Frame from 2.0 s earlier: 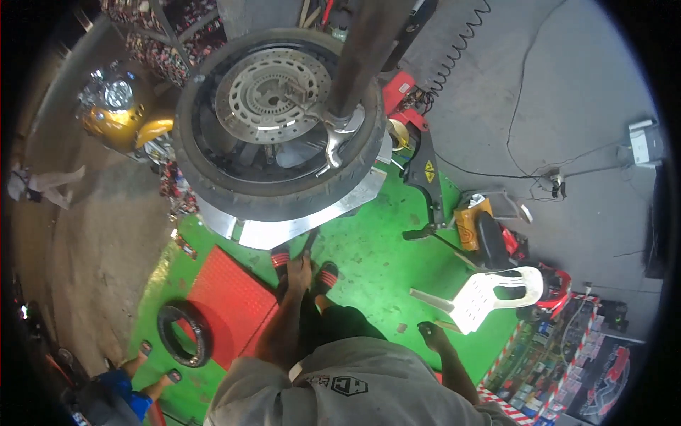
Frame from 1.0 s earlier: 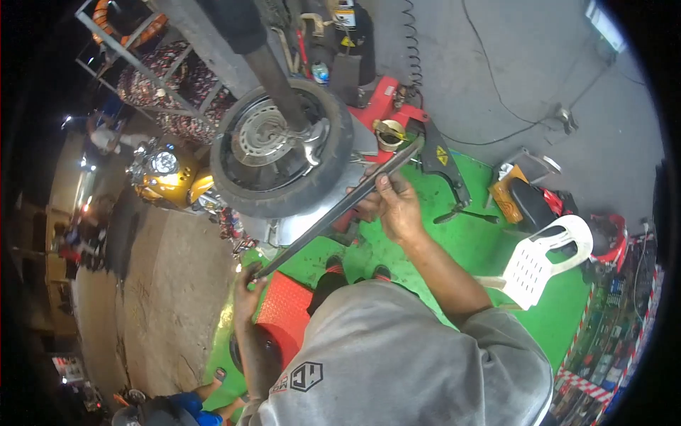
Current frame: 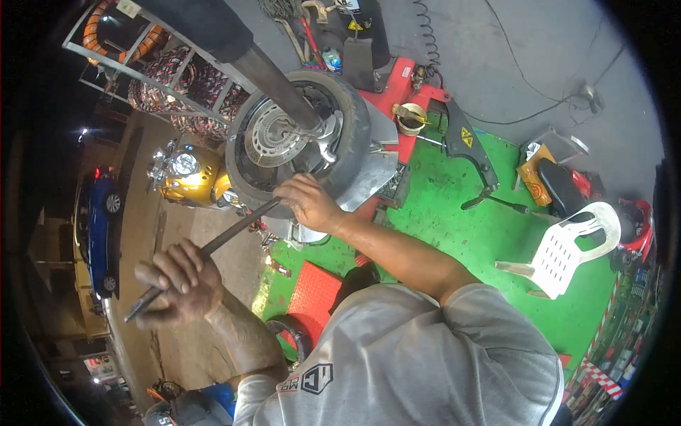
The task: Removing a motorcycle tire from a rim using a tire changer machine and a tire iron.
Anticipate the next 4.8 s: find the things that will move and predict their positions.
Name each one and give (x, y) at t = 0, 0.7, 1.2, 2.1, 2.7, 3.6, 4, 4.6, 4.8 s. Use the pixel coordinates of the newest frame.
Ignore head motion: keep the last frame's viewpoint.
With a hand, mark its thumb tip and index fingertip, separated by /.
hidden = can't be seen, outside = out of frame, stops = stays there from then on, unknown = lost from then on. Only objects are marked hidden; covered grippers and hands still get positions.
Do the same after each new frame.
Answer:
long dark steel tire iron: (226, 235) (315, 251) (208, 192) (354, 268) (350, 246) (233, 173) (353, 248) (309, 186) (276, 163)
left hand: (137, 325)/(169, 289) (323, 358)/(313, 358) (102, 222)/(130, 221) (375, 406)/(394, 379) (376, 402)/(404, 323) (79, 195)/(114, 178) (395, 392)/(409, 371) (270, 210)/(303, 225) (159, 139)/(212, 147)
right hand: (285, 202)/(279, 190) (322, 212)/(314, 201) (260, 192)/(265, 172) (350, 243)/(349, 232) (342, 219)/(336, 218) (234, 87)/(246, 95) stops

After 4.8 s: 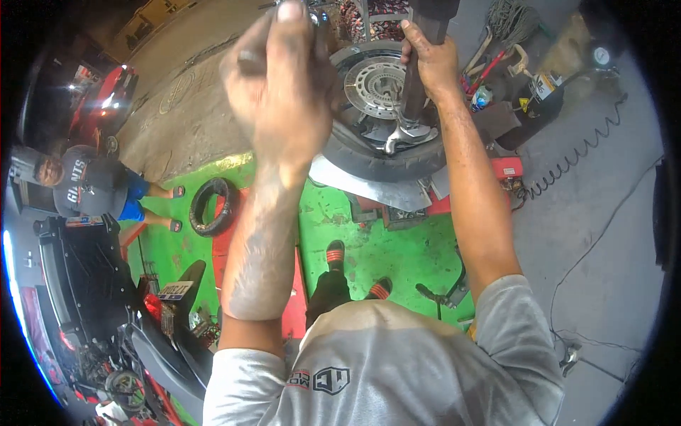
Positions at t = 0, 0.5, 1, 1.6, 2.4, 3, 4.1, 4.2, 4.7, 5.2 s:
long dark steel tire iron: (343, 126) (344, 91) (340, 168) (362, 91) (325, 98) (370, 166) (365, 245) (364, 195) (359, 160) (372, 140)
motorcycle wheel with black tire: (383, 106) (383, 106) (383, 106) (383, 106) (383, 106) (385, 107) (389, 122) stops
left hand: (286, 4)/(318, 55) outside (298, 84)/(314, 141) outside (343, 53)/(350, 83) (365, 28)/(363, 39) (457, 79)/(451, 97) (456, 80)/(452, 88) (475, 114)/(474, 124) (477, 86)/(475, 95)
right hand: (401, 27)/(404, 43) (407, 24)/(407, 33) (405, 30)/(406, 37) (403, 23)/(405, 37) (358, 150)/(398, 70) (380, 214)/(377, 195) (287, 389)/(369, 366) (250, 255)/(328, 228) (219, 134)/(271, 166) (277, 77)/(343, 121)

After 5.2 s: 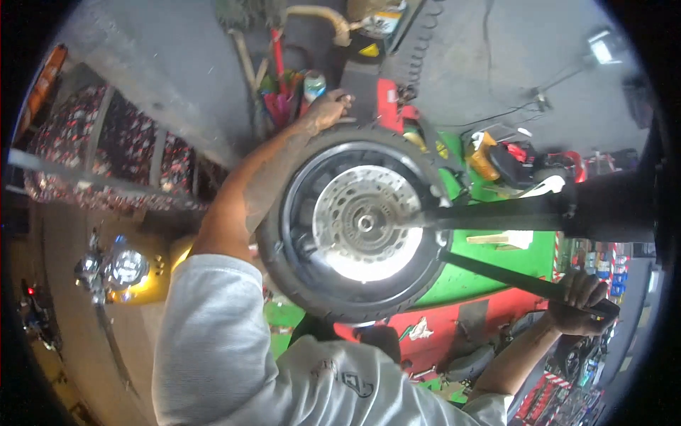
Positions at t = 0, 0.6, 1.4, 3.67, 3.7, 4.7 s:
long dark steel tire iron: (518, 280) (514, 282) (524, 299) (508, 278) (507, 278) hidden
motorcycle wheel with black tire: (355, 224) (363, 225) (360, 225) (357, 220) (355, 222) (373, 231)
left hand: (348, 96)/(350, 103) (264, 188)/(261, 189) (250, 202)/(252, 197) (330, 125)/(325, 132) (329, 126)/(324, 133) (605, 327)/(631, 308)
right hand: (610, 323)/(590, 305) (605, 333)/(588, 318) (620, 315)/(569, 290) (615, 315)/(571, 310) (616, 311)/(571, 308) (591, 310)/(593, 252)

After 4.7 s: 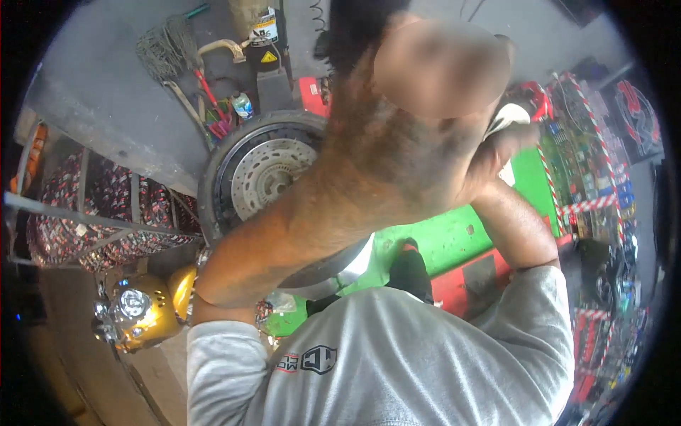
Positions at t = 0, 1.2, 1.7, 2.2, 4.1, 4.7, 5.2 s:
long dark steel tire iron: hidden (281, 187) (244, 192) (237, 213) (266, 246) (378, 323) (363, 280)
left hand: (497, 124)/(490, 52) (108, 102)/(82, 123) (114, 135)/(110, 151) (109, 201)/(113, 208) (177, 319)/(180, 307) (375, 423)/(381, 408) (367, 334)/(366, 320)
right hand: (426, 111)/(387, 65) (309, 88)/(295, 116) (304, 79)/(279, 98) (342, 75)/(292, 123) (367, 47)/(307, 84) (304, 18)/(280, 68) (330, 5)/(288, 57)

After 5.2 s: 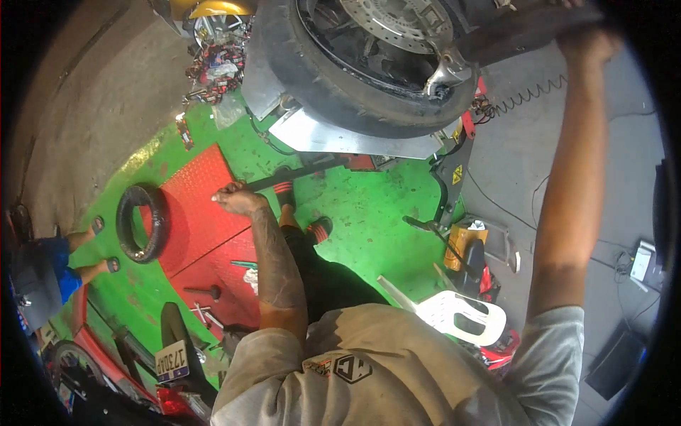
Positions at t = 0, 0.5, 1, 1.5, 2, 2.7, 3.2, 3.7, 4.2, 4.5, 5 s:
long dark steel tire iron: (283, 177) (323, 169) hidden hidden hidden hidden hidden hidden hidden hidden hidden
motorcycle wheel with black tire: (372, 45) (372, 45) (372, 45) (372, 45) (372, 45) (372, 45) (378, 41) (374, 43) (380, 39) stops
left hand: (210, 198)/(229, 193) (296, 176)/(300, 171) (316, 181)/(310, 179) (189, 198)/(186, 199) (186, 186)/(185, 186) (250, 11)/(250, 11) outside outside outside/(270, 1) outside/(273, 1) outside

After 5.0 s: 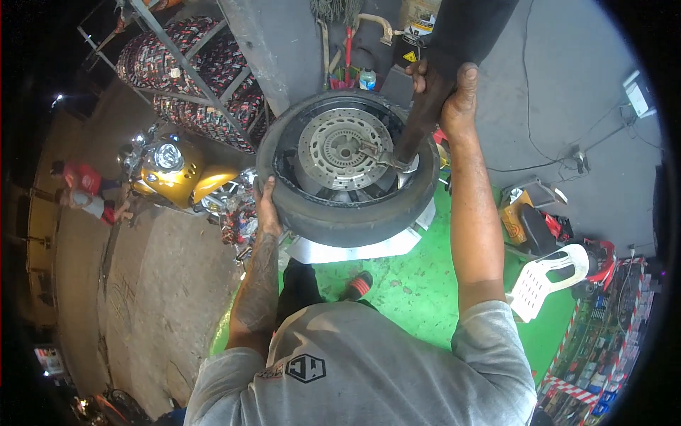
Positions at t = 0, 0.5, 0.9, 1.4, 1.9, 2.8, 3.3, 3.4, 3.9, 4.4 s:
left hand: (271, 178)/(260, 178) (270, 174)/(262, 173) (265, 168)/(263, 164) (268, 167)/(261, 165) (269, 167)/(262, 165) (271, 172)/(261, 168) (271, 177)/(262, 173) (271, 179)/(261, 175) (262, 159)/(264, 160) (257, 149)/(253, 150)
right hand: (481, 75)/(419, 68) (475, 75)/(415, 70) (473, 75)/(414, 68) (469, 76)/(413, 71) (469, 73)/(412, 69) (467, 74)/(417, 68) (436, 158)/(434, 158) (431, 161)/(434, 159) (414, 194)/(435, 190) (413, 220)/(420, 216)

